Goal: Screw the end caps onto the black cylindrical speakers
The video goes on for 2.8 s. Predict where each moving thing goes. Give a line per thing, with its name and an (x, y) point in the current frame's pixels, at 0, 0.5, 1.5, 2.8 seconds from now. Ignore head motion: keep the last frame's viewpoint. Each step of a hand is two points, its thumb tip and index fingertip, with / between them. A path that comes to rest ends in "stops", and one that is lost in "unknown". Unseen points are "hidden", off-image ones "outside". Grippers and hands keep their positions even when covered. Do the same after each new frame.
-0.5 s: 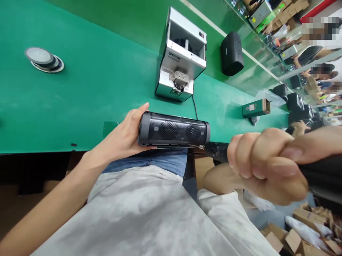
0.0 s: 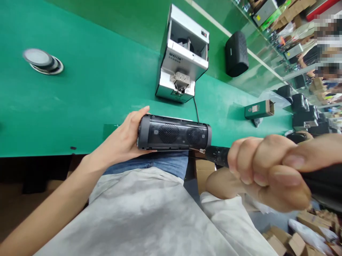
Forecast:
black electric screwdriver: (283, 169) hidden outside outside
left hand: (157, 149)/(149, 106) (155, 148)/(145, 104) (157, 149)/(144, 103) (150, 141)/(144, 112)

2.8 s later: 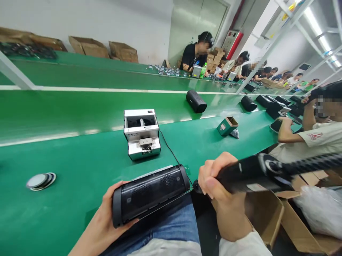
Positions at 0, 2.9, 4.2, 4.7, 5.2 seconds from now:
black electric screwdriver: (243, 176) (216, 162) (148, 96) (148, 93) (134, 122)
black cylindrical speaker: (151, 194) (109, 111) stops
black cylindrical speaker: (196, 101) (204, 119) (166, 180) (170, 180) (171, 178)
left hand: (134, 210)/(123, 182) (212, 133)/(201, 132) (144, 209)/(120, 174) (146, 209)/(123, 173) (147, 210)/(122, 173)
right hand: (203, 182)/(214, 177) (216, 153)/(215, 157) (106, 93)/(141, 99) (115, 84)/(143, 95) (115, 94)/(115, 98)

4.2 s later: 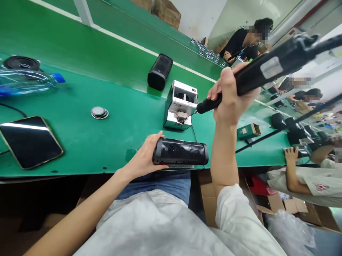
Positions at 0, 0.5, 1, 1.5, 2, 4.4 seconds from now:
black electric screwdriver: (251, 77) (241, 74) (234, 93) (196, 88) (177, 94) (266, 90)
right hand: (231, 62)/(228, 76) (221, 55)/(225, 72) (235, 65)/(237, 69) (173, 76)/(187, 80) (147, 101)/(165, 103) (277, 60)/(281, 56)

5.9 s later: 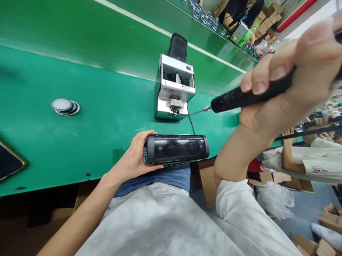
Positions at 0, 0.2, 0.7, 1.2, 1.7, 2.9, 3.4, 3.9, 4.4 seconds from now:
black electric screwdriver: (278, 87) (270, 48) (260, 34) (266, 54) (255, 91) hidden (264, 26) (293, 97) (268, 103)
right hand: (320, 15)/(311, 47) (252, 1)/(251, 32) unknown

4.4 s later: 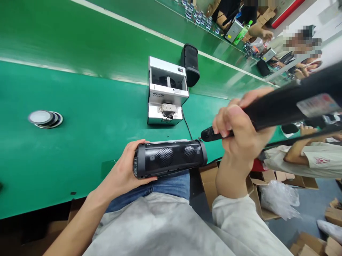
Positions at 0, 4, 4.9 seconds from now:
black electric screwdriver: (270, 111) (328, 93) (278, 18)
black cylindrical speaker: (170, 158) (180, 159) (171, 161)
left hand: (156, 172)/(147, 141) (143, 128)/(142, 109) (155, 176)/(144, 139)
right hand: (227, 105)/(247, 105) outside unknown

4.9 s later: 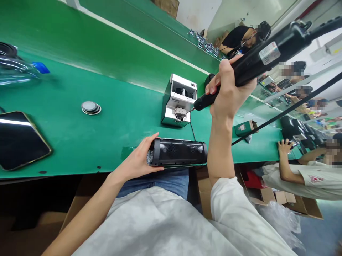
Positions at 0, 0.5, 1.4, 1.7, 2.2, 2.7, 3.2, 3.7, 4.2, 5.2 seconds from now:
black electric screwdriver: (248, 68) (269, 108) (260, 120) (260, 120) (273, 108) (244, 67) (262, 67) (280, 67) (250, 70) hidden
right hand: (232, 54)/(224, 66) (276, 90)/(284, 88) (234, 116)/(241, 119) (235, 116)/(242, 120) (279, 85)/(292, 86) (220, 52)/(226, 67) unknown

